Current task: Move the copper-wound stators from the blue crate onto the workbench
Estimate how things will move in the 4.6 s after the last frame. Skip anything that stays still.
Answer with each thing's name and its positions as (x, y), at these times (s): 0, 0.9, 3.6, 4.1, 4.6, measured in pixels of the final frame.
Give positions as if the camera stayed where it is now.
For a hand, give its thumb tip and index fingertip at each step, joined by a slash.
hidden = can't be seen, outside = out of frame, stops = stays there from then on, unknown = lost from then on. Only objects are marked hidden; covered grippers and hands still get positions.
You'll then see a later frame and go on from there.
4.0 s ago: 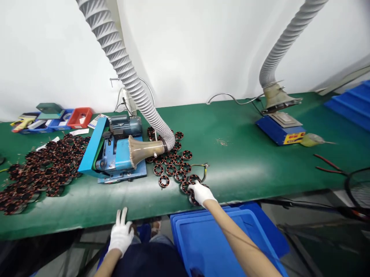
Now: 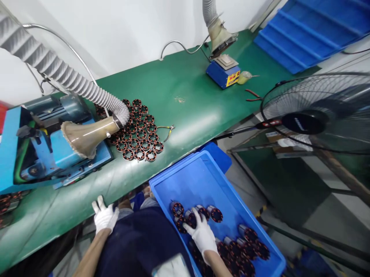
bunch of copper-wound stators: (193, 219) (174, 189) (130, 159) stops
bunch of copper-wound stators: hidden hidden (197, 223) (178, 186) (161, 153)
right hand: (188, 223)/(190, 211) (179, 193)/(164, 187) (189, 225)/(188, 218) unknown

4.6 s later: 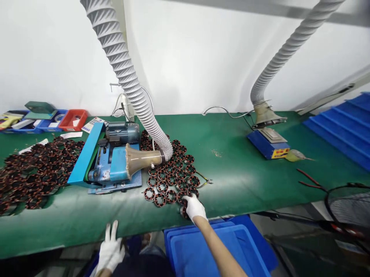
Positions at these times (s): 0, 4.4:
bunch of copper-wound stators: (188, 202) (200, 196)
left hand: (121, 246)/(122, 243) (128, 240)/(121, 238)
right hand: (184, 202)/(184, 198) outside

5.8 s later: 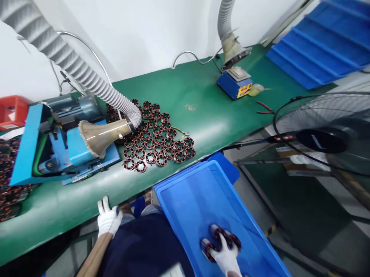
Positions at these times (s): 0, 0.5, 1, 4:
bunch of copper-wound stators: (220, 242) (197, 219) (171, 192) (141, 170)

